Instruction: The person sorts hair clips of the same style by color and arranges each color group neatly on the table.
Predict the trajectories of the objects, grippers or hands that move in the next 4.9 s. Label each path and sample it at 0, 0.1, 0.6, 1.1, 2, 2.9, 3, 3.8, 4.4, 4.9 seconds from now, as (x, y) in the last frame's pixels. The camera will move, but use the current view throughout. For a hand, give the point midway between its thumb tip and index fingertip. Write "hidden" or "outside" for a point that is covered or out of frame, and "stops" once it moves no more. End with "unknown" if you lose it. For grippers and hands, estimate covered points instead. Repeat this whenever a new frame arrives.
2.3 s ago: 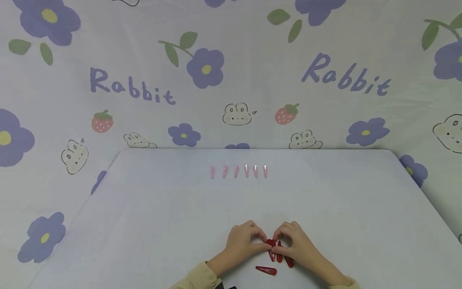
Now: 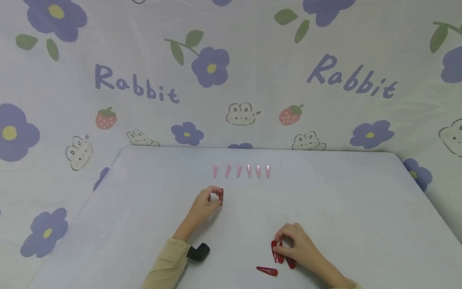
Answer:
red snap hair clip: (222, 196) (218, 195) (210, 193) (211, 190) stops
red snap hair clip: (274, 251) (275, 251) (275, 251) (275, 251) (276, 252) (275, 252) (276, 252) (277, 246) (277, 242) (278, 233)
left hand: (226, 192) (224, 191) (216, 189) (217, 186) (218, 187) stops
right hand: (274, 235) (274, 235) (275, 235) (276, 236) (275, 236) (276, 236) (276, 236) (276, 232) (278, 227) (277, 221)

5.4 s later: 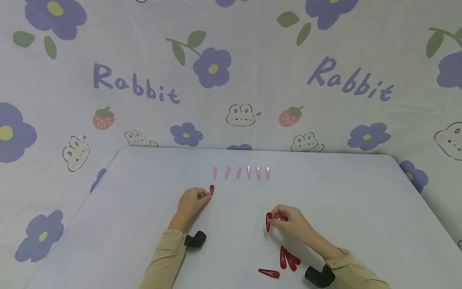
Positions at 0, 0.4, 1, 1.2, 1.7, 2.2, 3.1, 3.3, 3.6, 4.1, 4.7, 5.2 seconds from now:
red snap hair clip: (269, 222) (261, 212) (245, 197) (239, 195) (233, 193) (225, 191) stops
right hand: (270, 213) (263, 205) (249, 191) (244, 190) (238, 187) (232, 186) (231, 185) (231, 185) (230, 185) (230, 185) (231, 186) (235, 187)

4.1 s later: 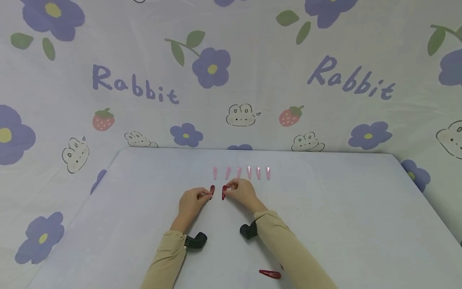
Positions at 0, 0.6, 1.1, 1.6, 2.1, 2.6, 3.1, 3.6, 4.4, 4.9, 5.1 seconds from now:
right hand: (230, 185) (232, 186) (236, 188) (242, 186) (254, 195) (268, 218) (272, 247) (273, 259) (277, 262) (273, 260) (271, 258)

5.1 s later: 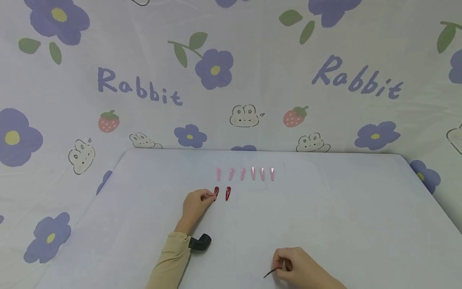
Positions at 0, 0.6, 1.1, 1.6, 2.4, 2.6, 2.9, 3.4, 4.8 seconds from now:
red snap hair clip: (272, 271) (275, 270) (275, 265) (273, 245) (252, 203) (248, 196) (244, 192) stops
right hand: (275, 260) (275, 255) (275, 251) (272, 235) (257, 195) (253, 190) (249, 187) stops

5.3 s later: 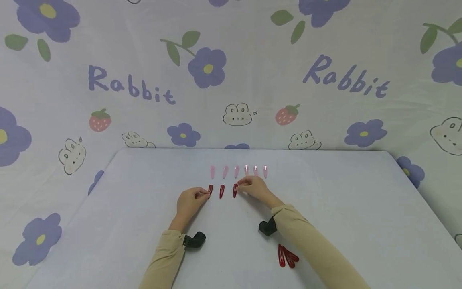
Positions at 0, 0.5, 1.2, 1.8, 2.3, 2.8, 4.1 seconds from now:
right hand: (242, 182) (246, 181) (260, 193) (277, 226) (277, 239) (276, 244) (277, 237)

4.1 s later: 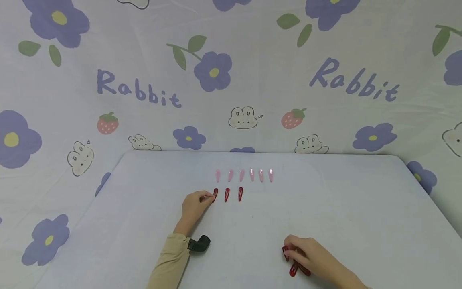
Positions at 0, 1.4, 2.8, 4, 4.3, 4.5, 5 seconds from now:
red snap hair clip: (286, 253) (274, 217) (254, 194) stops
right hand: (283, 242) (275, 210) (257, 189) (258, 189) (258, 189) (260, 189) (266, 184)

